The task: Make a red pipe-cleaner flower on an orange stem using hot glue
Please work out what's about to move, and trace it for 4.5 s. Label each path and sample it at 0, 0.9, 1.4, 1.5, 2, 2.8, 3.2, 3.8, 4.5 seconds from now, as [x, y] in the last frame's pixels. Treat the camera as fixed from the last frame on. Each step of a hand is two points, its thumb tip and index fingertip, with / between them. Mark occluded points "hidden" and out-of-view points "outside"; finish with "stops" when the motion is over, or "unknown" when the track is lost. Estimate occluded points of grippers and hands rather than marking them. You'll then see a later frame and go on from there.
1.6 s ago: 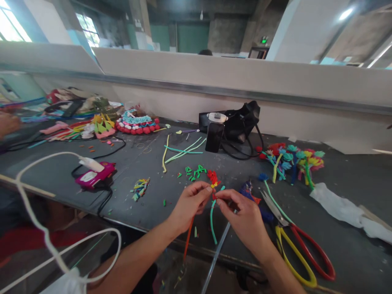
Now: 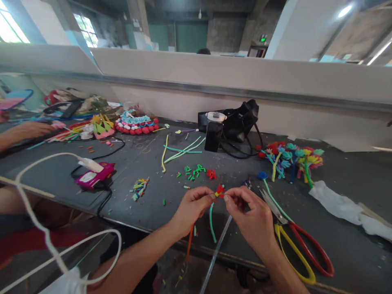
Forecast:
red pipe-cleaner flower on orange stem: [217, 194] [217, 196] [218, 196] [218, 195] [217, 192] [198, 175] [197, 176] [200, 176] [206, 183]
small red pipe-cleaner petal: hidden hidden hidden hidden hidden hidden [209, 176] [215, 178] [218, 194]
left hand: [217, 196]/[215, 202] [218, 198]/[217, 205] [217, 199]/[216, 205] [218, 198]/[216, 204] [217, 194]/[218, 201] [199, 177]/[202, 181] [198, 178]/[202, 181] [201, 179]/[204, 183] [218, 190]/[215, 196]
right hand: [228, 197]/[226, 202] [229, 197]/[226, 201] [229, 196]/[226, 200] [229, 195]/[227, 198] [237, 193]/[234, 194] [221, 177]/[217, 177] [215, 176]/[211, 178] [218, 178]/[218, 178] [220, 195]/[221, 192]

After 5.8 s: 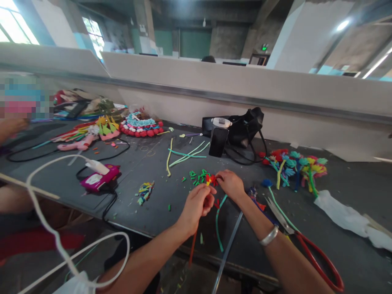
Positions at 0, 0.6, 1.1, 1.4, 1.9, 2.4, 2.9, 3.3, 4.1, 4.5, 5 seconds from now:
red pipe-cleaner flower on orange stem: [208, 184] [213, 189] [211, 187] [212, 189] [219, 191] [226, 199] [228, 200] [228, 201] [227, 198] [229, 201] [230, 202]
small red pipe-cleaner petal: [215, 179] [223, 200] [222, 205] [223, 203] hidden hidden hidden hidden hidden hidden hidden
left hand: [211, 188]/[214, 194] [225, 195]/[217, 202] [224, 195]/[219, 203] [224, 195]/[218, 204] [221, 193]/[222, 203] [226, 201]/[227, 210] [228, 201]/[229, 213] [229, 203]/[230, 214] [227, 203]/[230, 210] [228, 205]/[232, 211] [229, 205]/[230, 210]
right hand: [220, 179]/[215, 180] [226, 203]/[223, 202] [224, 205]/[222, 202] [226, 203]/[223, 204] [238, 200]/[235, 201] [238, 201]/[235, 205] [239, 201]/[235, 205] [238, 201]/[235, 205] [248, 202]/[244, 201] [243, 206]/[239, 204] [244, 206]/[242, 202]

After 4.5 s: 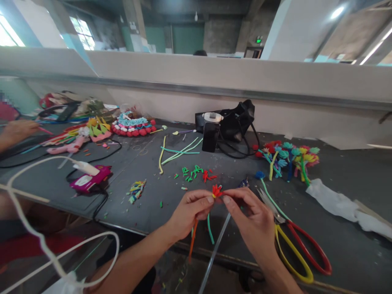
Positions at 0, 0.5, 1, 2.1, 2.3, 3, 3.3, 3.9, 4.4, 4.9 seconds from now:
right hand: [228, 199]/[224, 197] [229, 199]/[226, 195] [230, 200]/[226, 201] [238, 197]/[231, 194] [240, 196]/[234, 192] [230, 200]/[226, 193] [230, 198]/[224, 199] [229, 198]/[226, 202] [237, 199]/[234, 192] [232, 202]/[230, 198]

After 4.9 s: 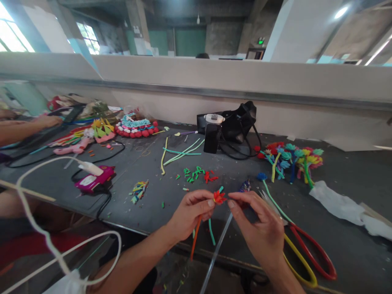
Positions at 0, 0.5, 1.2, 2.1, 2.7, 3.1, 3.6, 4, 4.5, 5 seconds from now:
left hand: [216, 203]/[216, 204] [211, 198]/[217, 206] [213, 199]/[214, 202] [219, 205]/[217, 208] [216, 200]/[218, 204] [216, 201]/[219, 208] [213, 196]/[212, 202] [215, 197]/[215, 204] [219, 201]/[217, 205] [220, 203]/[217, 207]
right hand: [233, 203]/[231, 199] [231, 203]/[227, 199] [229, 206]/[227, 199] [230, 204]/[226, 206] [233, 204]/[231, 199] [233, 206]/[231, 199] [232, 201]/[229, 197] [230, 202]/[229, 197] [230, 203]/[227, 196] [231, 202]/[228, 206]

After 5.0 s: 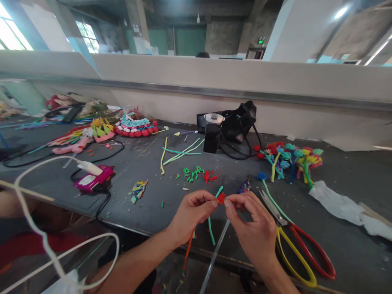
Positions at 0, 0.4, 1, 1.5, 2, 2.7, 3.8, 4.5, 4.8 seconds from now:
red pipe-cleaner flower on orange stem: [219, 201] [219, 201] [220, 202] [220, 202] [221, 205] [220, 205] [218, 198] [220, 199] [214, 194]
left hand: [220, 203]/[217, 207] [219, 203]/[217, 206] [220, 207]/[219, 206] [220, 208]/[219, 207] [222, 209]/[220, 208] [220, 209]/[220, 211] [216, 199]/[216, 206] [219, 202]/[219, 207] [213, 194]/[215, 203]
right hand: [231, 201]/[229, 206] [231, 203]/[229, 206] [230, 206]/[229, 207] [231, 206]/[230, 209] [229, 207]/[230, 208] [230, 207]/[231, 212] [225, 204]/[223, 200] [225, 204]/[224, 202] [225, 207]/[225, 197]

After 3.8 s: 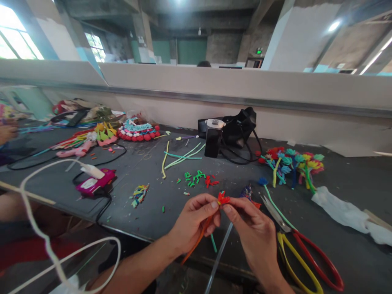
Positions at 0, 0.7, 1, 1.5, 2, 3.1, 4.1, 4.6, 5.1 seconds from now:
red pipe-cleaner flower on orange stem: [220, 202] [222, 203] [216, 198] [217, 199] [215, 201] [223, 208] [211, 190] [207, 188] [207, 188]
blue hot glue gun: [249, 197] [249, 197] [249, 197] [249, 197] [249, 197] [249, 197] [250, 205] [261, 197] [253, 206]
left hand: [218, 203]/[219, 210] [222, 206]/[221, 211] [215, 198]/[218, 207] [217, 200]/[214, 207] [213, 197]/[219, 207] [226, 212]/[228, 216] [212, 195]/[209, 199] [207, 191]/[209, 196] [208, 192]/[208, 197]
right hand: [227, 209]/[225, 204] [227, 208]/[226, 207] [227, 211]/[227, 201] [237, 209]/[235, 214] [238, 210]/[235, 207] [233, 209]/[231, 210] [256, 213]/[258, 201] [255, 205]/[259, 201] [250, 216]/[242, 219]

